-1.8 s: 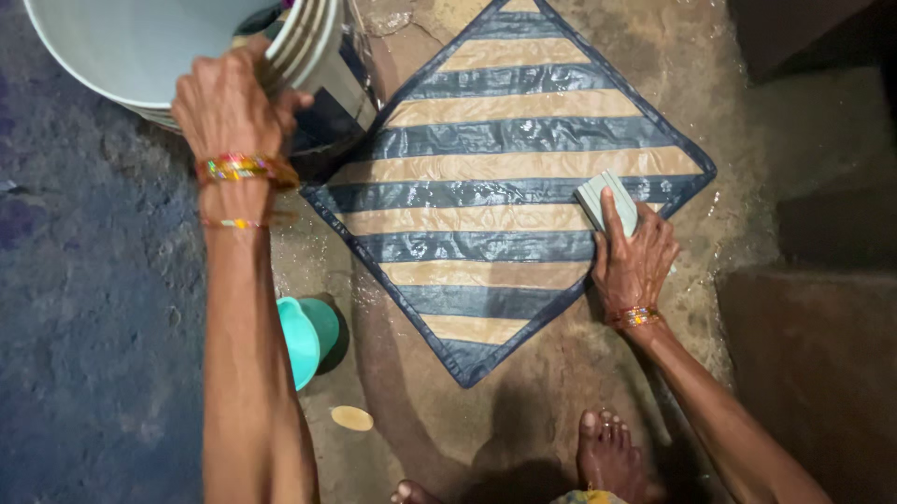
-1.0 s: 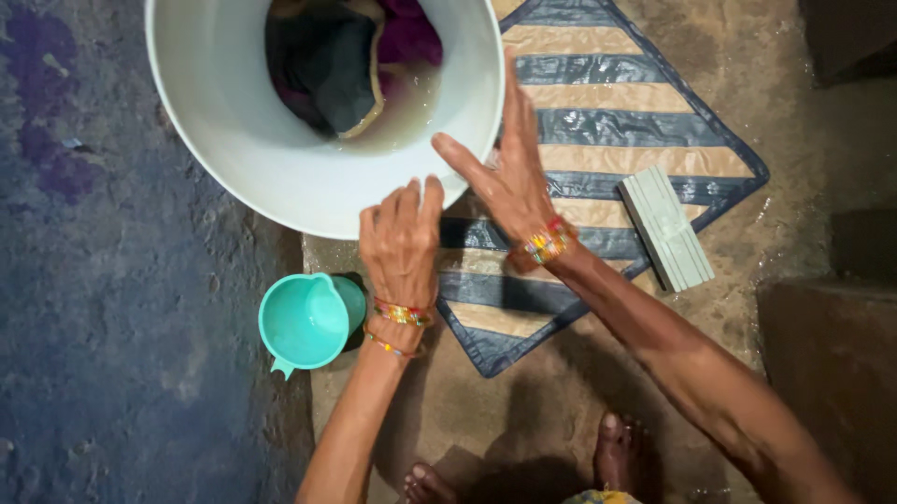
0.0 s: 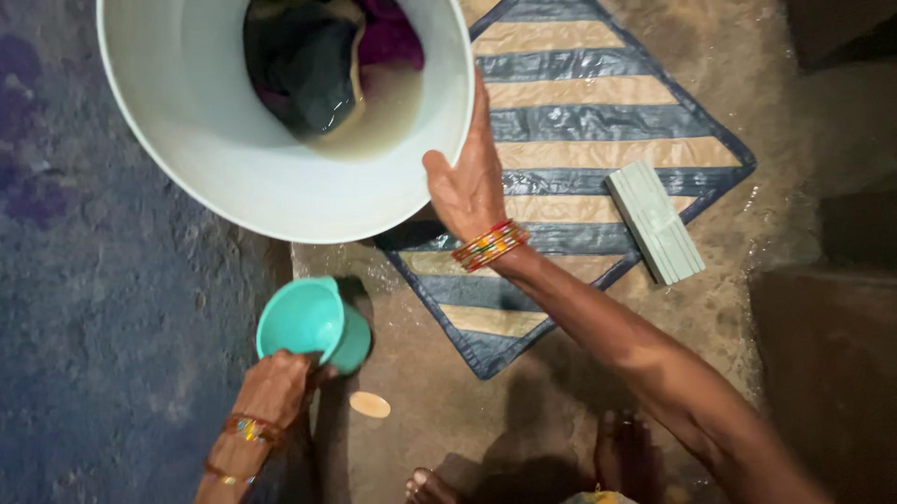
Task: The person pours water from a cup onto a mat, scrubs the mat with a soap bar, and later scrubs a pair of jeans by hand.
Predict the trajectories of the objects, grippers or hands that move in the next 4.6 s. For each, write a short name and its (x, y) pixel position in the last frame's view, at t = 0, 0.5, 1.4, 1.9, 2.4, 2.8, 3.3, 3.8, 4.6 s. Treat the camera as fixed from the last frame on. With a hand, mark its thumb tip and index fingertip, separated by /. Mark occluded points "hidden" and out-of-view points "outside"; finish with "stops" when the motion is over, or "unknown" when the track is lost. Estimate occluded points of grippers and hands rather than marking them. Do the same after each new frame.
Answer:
large white plastic bucket: (292, 91) (309, 71) (315, 91) (312, 93) (284, 94) (244, 94) (256, 70) stops
turquoise plastic mug: (311, 326) (447, 353) (326, 158) (322, 130) (327, 117) (269, 64) (219, 182) (441, 288) (303, 307)
pale green scrub brush: (655, 223) (655, 223) (655, 223) (655, 223) (655, 223) (655, 223) (655, 223) (576, 204) (478, 249)
left hand: (330, 373)/(315, 366) (415, 299)/(394, 283) (355, 192)/(340, 175) (402, 149)/(400, 139) (399, 141)/(399, 143) (319, 74)/(283, 60) (248, 240)/(236, 223) (481, 312)/(471, 294) (350, 348)/(335, 328)
right hand: (438, 155)/(473, 63) (426, 160)/(465, 95) (449, 175)/(491, 82) (445, 184)/(479, 86) (419, 210)/(460, 108) (385, 149)/(435, 47) (442, 133)/(455, 75) (564, 232)/(552, 187) (498, 258)/(453, 249)

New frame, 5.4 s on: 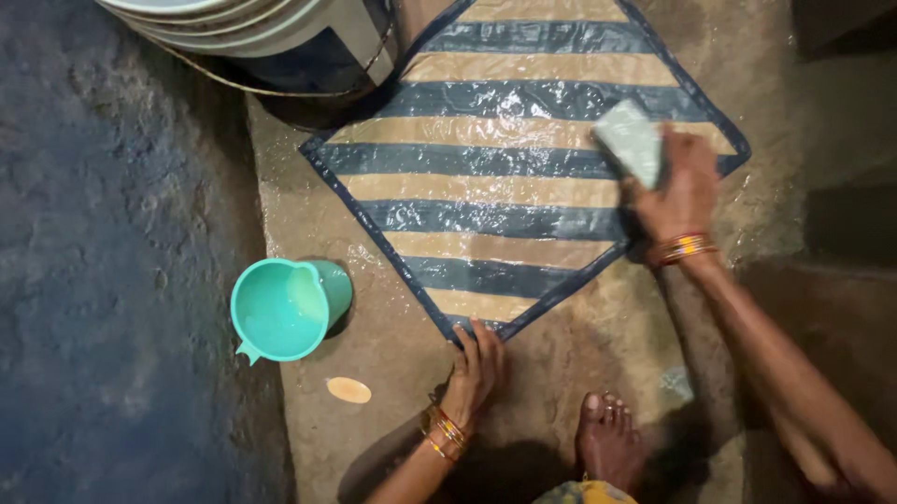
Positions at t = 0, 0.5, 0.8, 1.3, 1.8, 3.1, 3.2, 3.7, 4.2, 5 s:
pale green scrub brush: (642, 154) (700, 138) (688, 134) (724, 173) (477, 300) (409, 175) (379, 213) (365, 178) (360, 171) (379, 174)
blue and beige striped mat: (519, 154) (519, 154) (512, 151) (530, 167) (526, 175) stops
left hand: (482, 347)/(481, 327) (486, 342)/(480, 329) (481, 339)/(477, 324) (473, 377)/(483, 349) (474, 375)/(470, 351) (426, 293)/(415, 262) (426, 294)/(416, 264) (427, 293)/(418, 261) (428, 291)/(417, 260) (435, 312)/(418, 260)
right hand: (631, 178)/(663, 129) (674, 158)/(729, 127) (667, 166)/(734, 114) (702, 209)/(768, 170) (502, 298)/(458, 285) (421, 200)/(383, 172) (396, 214)/(354, 205) (384, 184)/(334, 174) (390, 183)/(332, 165) (394, 185)/(344, 181)

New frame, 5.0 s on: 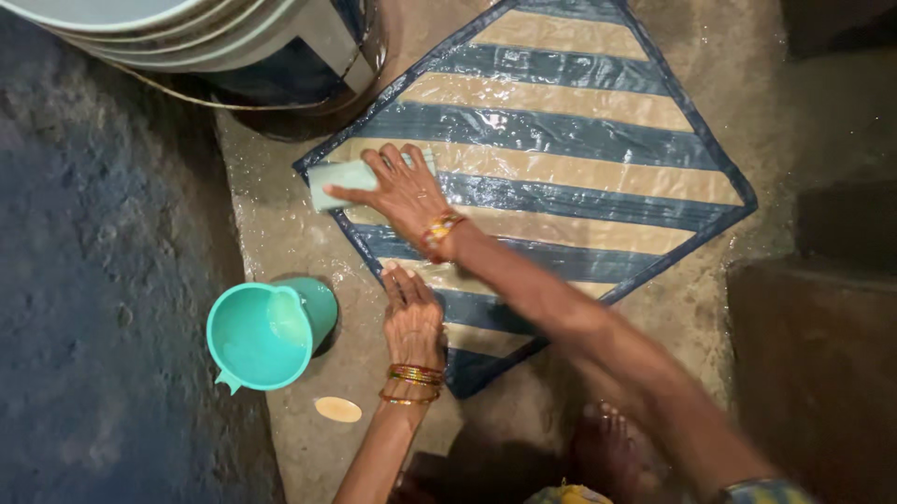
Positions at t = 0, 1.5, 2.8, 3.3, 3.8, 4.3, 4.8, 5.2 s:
pale green scrub brush: (364, 181) (449, 113) (652, 64) (568, 58) (604, 46) (639, 34) (622, 19) (724, 194)
left hand: (429, 323)/(410, 270) (420, 304)/(408, 265) (435, 319)/(411, 266) (424, 315)/(406, 269) (430, 317)/(409, 267) (446, 324)/(420, 266) (440, 327)/(412, 272) (434, 324)/(411, 271)
right hand: (381, 192)/(327, 191) (477, 127)/(431, 106) (608, 79)/(617, 57) (510, 89)/(488, 49) unknown

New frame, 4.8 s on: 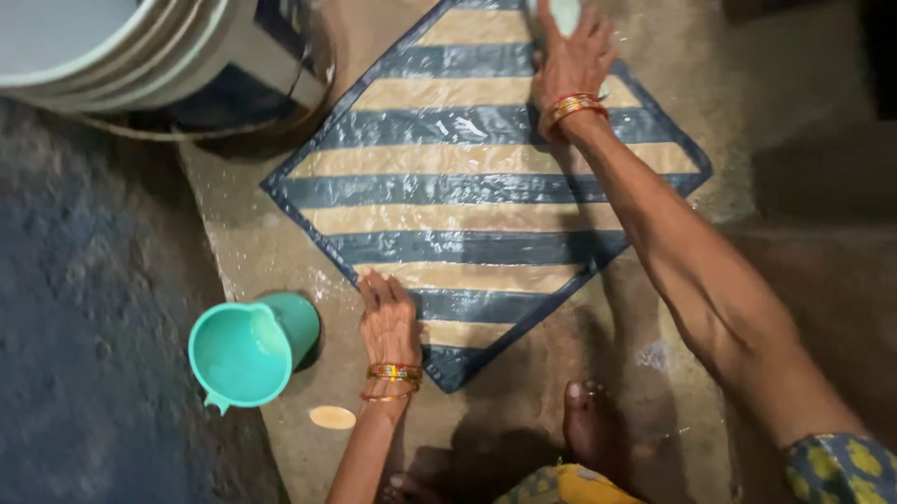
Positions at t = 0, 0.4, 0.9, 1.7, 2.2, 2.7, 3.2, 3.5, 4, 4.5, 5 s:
pale green scrub brush: (563, 20) (674, 175) (619, 142) (577, 194) (613, 193) (560, 216) (563, 263) (490, 296) (515, 304) (484, 325) (443, 365)
left hand: (419, 328)/(386, 275) (413, 325)/(385, 275) (405, 321)/(382, 275) (400, 326)/(379, 282) (401, 325)/(380, 283) (402, 324)/(383, 284) (424, 341)/(387, 287) (380, 325)/(373, 288) (355, 347)/(343, 288) (346, 345)/(342, 286) (343, 340)/(344, 290)
right hand: (558, 71)/(552, 6) (645, 184)/(680, 142) (605, 188)/(588, 129) (582, 204)/(585, 168) (606, 217)/(626, 169) (553, 244)/(561, 197) (574, 287)/(547, 252) (522, 323)/(469, 298) (517, 316)/(479, 301) (512, 337)/(447, 321) (474, 373)/(413, 369)

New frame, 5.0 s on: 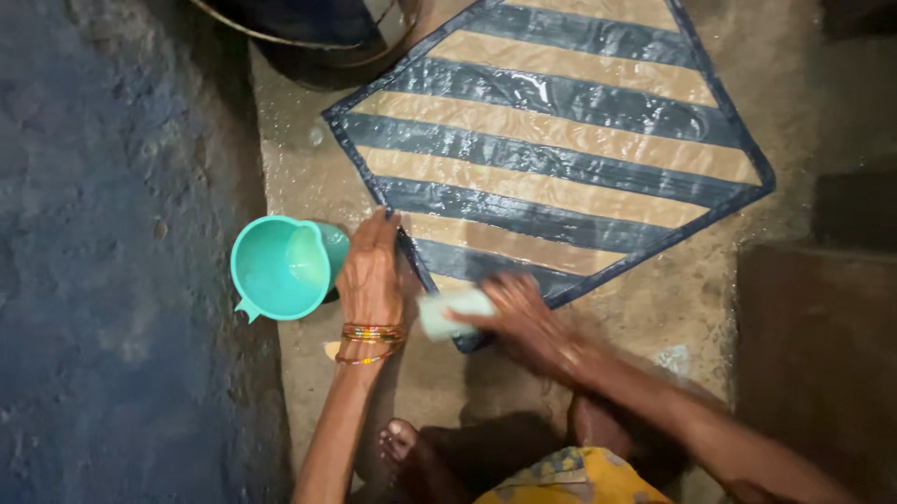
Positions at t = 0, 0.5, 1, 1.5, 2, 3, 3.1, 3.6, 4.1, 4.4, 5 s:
pale green scrub brush: (469, 311) (449, 274) (593, 249) (619, 273) (492, 248) (516, 201) (513, 251) (578, 261) (579, 265) (647, 247) (670, 246)
left hand: (383, 264)/(394, 215) (391, 272)/(399, 231) (439, 284)/(433, 244) (433, 281)/(431, 245) (435, 287)/(429, 247) (436, 276)/(432, 249) stops
right hand: (497, 324)/(442, 307) (474, 295)/(425, 273) (589, 277)/(574, 234) (616, 298)/(601, 257) (515, 273)/(475, 238) (533, 222)/(537, 194) (534, 266)/(508, 238) (595, 278)/(578, 245) (585, 283)/(582, 252) (624, 256)/(667, 217) (641, 251)/(700, 210)

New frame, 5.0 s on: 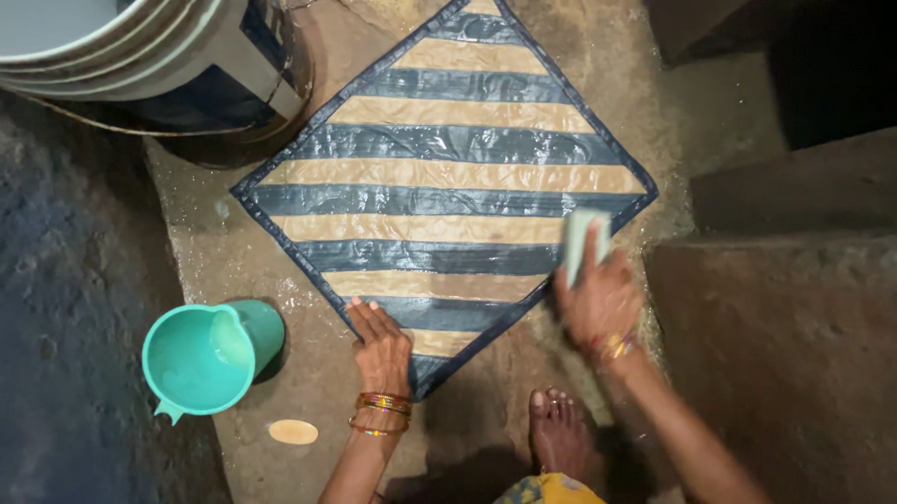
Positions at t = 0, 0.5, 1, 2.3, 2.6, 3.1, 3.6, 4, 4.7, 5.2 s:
pale green scrub brush: (584, 258) (575, 259) (560, 269) (586, 236) (588, 225) (575, 229) (502, 257) (414, 275) (539, 197) (458, 172)
right hand: (561, 267)/(601, 221) (555, 265)/(599, 218) (539, 271)/(581, 221) (562, 236)/(623, 192) (563, 233)/(616, 184) (549, 242)/(591, 185) (519, 284)/(480, 249) (444, 286)/(389, 280) (530, 227)/(516, 204) (467, 192)/(461, 167)

